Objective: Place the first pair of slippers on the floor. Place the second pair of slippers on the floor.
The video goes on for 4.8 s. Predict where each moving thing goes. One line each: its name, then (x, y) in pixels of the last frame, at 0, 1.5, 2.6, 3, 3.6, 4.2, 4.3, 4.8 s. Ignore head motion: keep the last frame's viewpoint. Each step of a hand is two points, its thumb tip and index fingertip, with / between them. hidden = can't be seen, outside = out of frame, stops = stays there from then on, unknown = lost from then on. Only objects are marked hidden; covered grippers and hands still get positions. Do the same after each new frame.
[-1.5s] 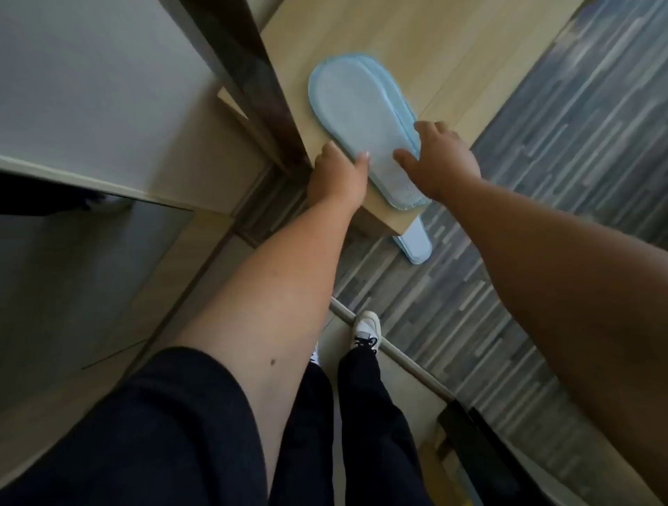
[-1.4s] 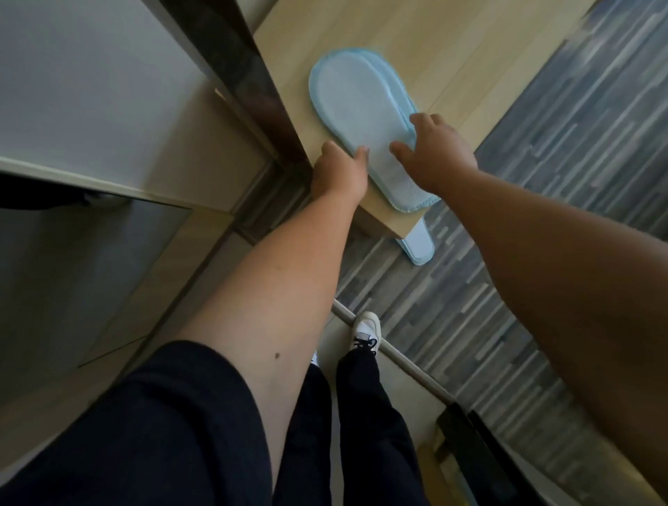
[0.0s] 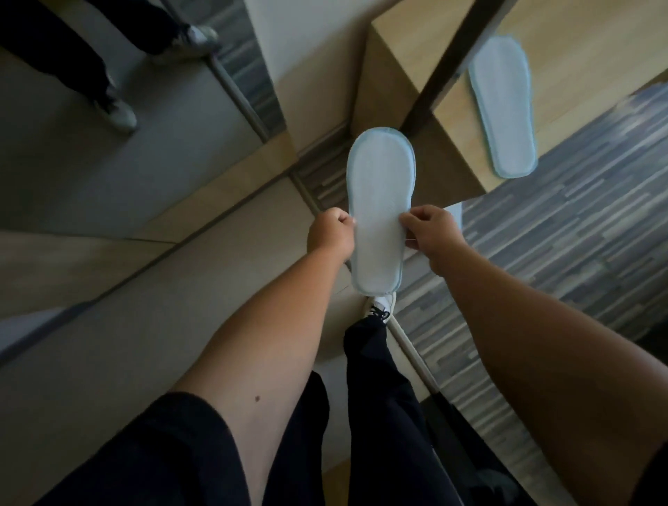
blue slipper with white sole: (380, 209) (289, 237) (298, 215) (298, 215) (293, 207) stops
left hand: (351, 219)/(353, 227) (274, 239)/(282, 247) (282, 215)/(283, 219) (282, 218)/(280, 222) (279, 256)/(267, 238) (364, 226)/(355, 193) (387, 213)/(380, 178) (488, 141)/(475, 113)
right hand: (400, 216)/(401, 219) (303, 229)/(303, 231) (307, 202)/(310, 206) (309, 203)/(314, 204) (300, 245)/(305, 221) (385, 220)/(401, 194) (408, 211)/(426, 184) (515, 129)/(538, 110)

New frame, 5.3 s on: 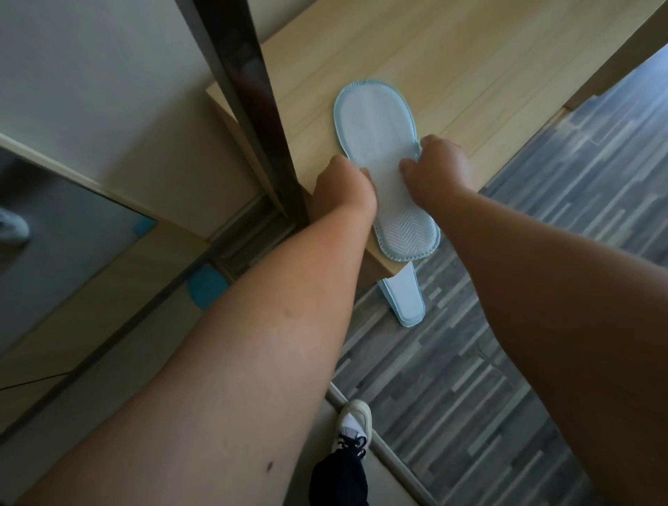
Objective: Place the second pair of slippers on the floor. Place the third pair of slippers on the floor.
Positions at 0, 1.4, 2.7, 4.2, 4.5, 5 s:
blue slipper with white sole: (386, 169) (135, 409) (169, 365) (178, 351) stops
left hand: (356, 165)/(347, 171) (106, 423)/(117, 426) (146, 373)/(156, 375) (154, 356)/(159, 359) (141, 382)/(146, 389) (143, 429)/(136, 403)
right hand: (410, 156)/(420, 153) (158, 395)/(156, 400) (177, 349)/(180, 351) (181, 335)/(190, 334) (179, 354)/(188, 356) (174, 407)/(181, 368)

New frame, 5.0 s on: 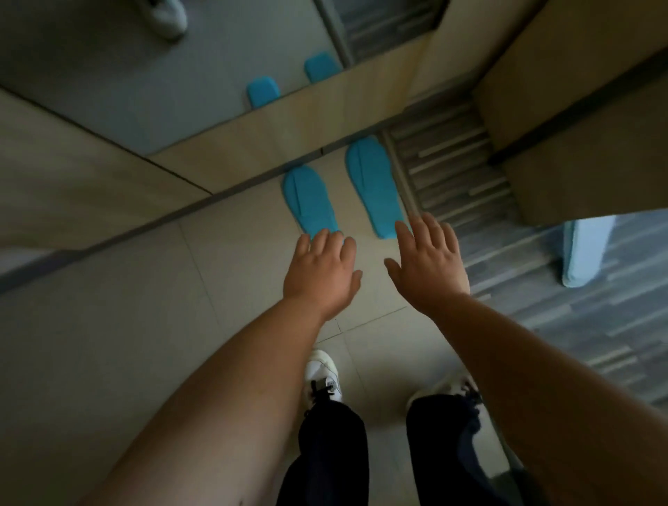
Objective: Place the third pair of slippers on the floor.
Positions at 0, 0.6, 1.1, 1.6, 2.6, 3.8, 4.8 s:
blue slipper with white sole: (589, 244) (589, 244) (589, 244) (589, 244) (589, 222) (644, 307) (217, 309)
left hand: (359, 268)/(346, 239) (543, 317)/(540, 268) (659, 325)/(654, 279) (646, 279)/(639, 242) (577, 224)/(565, 226) (626, 293)/(622, 304) (184, 323)/(188, 335)
right hand: (386, 259)/(401, 221) (570, 331)/(599, 303) outside outside (608, 236)/(599, 240) (654, 327)/(650, 332) (243, 308)/(247, 314)

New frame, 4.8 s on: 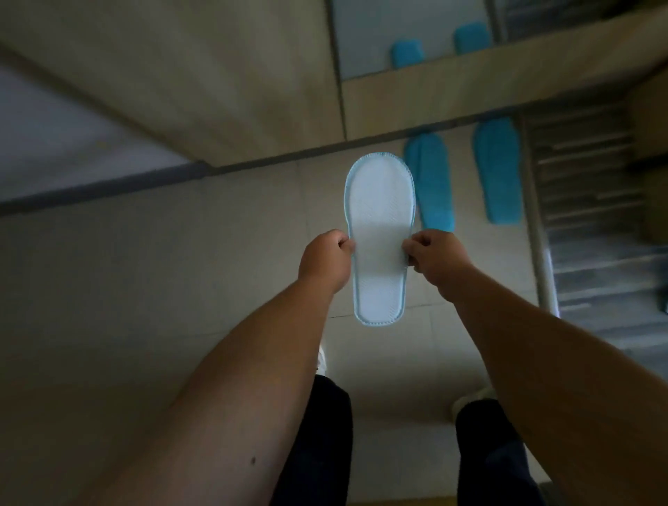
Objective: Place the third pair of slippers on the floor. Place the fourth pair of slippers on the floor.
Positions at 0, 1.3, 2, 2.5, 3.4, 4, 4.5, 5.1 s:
blue slipper with white sole: (380, 238) (295, 218) (272, 226) (268, 226) (287, 209) (291, 202) stops
left hand: (349, 242)/(350, 254) (285, 211)/(294, 218) (247, 221)/(251, 224) (243, 222)/(248, 226) (266, 205)/(268, 209) (253, 208)/(249, 209) (259, 228)/(257, 194) (402, 292)/(417, 252)
right hand: (405, 244)/(405, 250) (299, 226)/(297, 227) (286, 218)/(291, 220) (283, 217)/(283, 222) (302, 201)/(301, 205) (302, 206)/(310, 204) (299, 230)/(316, 202) (433, 311)/(471, 295)

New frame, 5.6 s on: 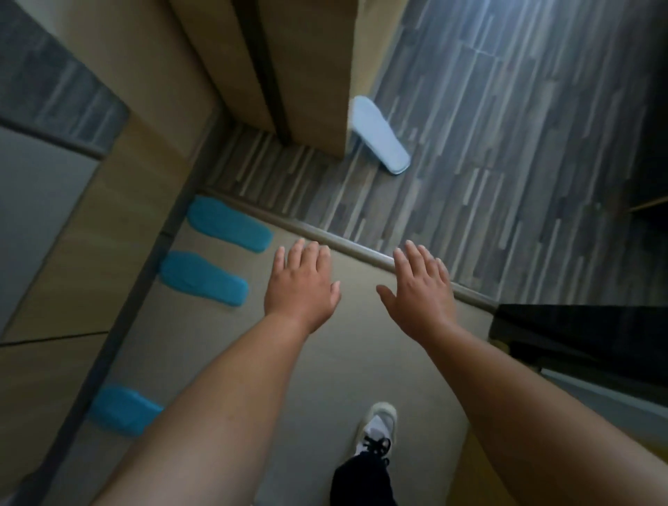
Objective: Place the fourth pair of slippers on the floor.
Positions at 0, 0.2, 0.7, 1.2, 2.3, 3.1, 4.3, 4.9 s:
blue slipper with white sole: (379, 134) (379, 134) (379, 134) (379, 134) (400, 135) (322, 188) outside outside
left hand: (338, 279)/(323, 242) (383, 242)/(370, 206) (390, 168)/(376, 146) (380, 156)/(363, 148) (381, 135)/(382, 142) (306, 200)/(309, 208) outside outside
right hand: (379, 284)/(399, 246) (418, 248)/(440, 214) (424, 171)/(442, 150) (405, 146)/(414, 134) (417, 132)/(417, 138) (337, 177)/(340, 180) outside outside

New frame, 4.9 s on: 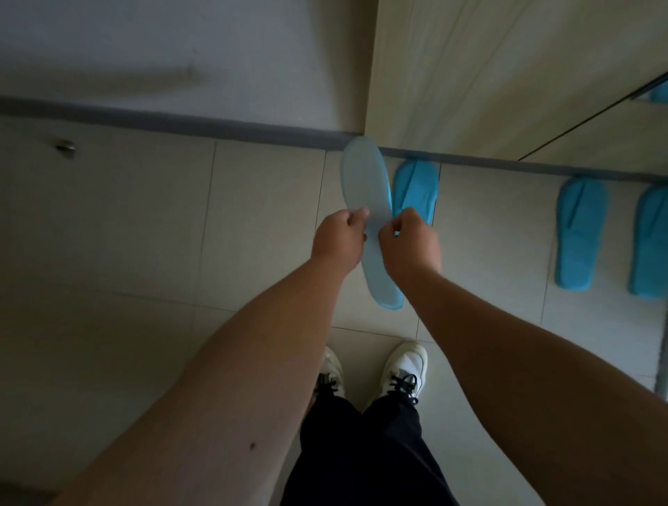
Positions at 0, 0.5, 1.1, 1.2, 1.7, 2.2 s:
blue slipper with white sole: (374, 222) (360, 224) (343, 214) (341, 208) stops
left hand: (364, 208)/(366, 225) (337, 207)/(340, 222) (324, 205)/(327, 217) (323, 200)/(326, 207) (323, 192)/(323, 195) (322, 189)/(317, 197)
right hand: (393, 221)/(394, 231) (383, 216)/(385, 211) (362, 211)/(361, 216) (358, 206)/(358, 211) stops

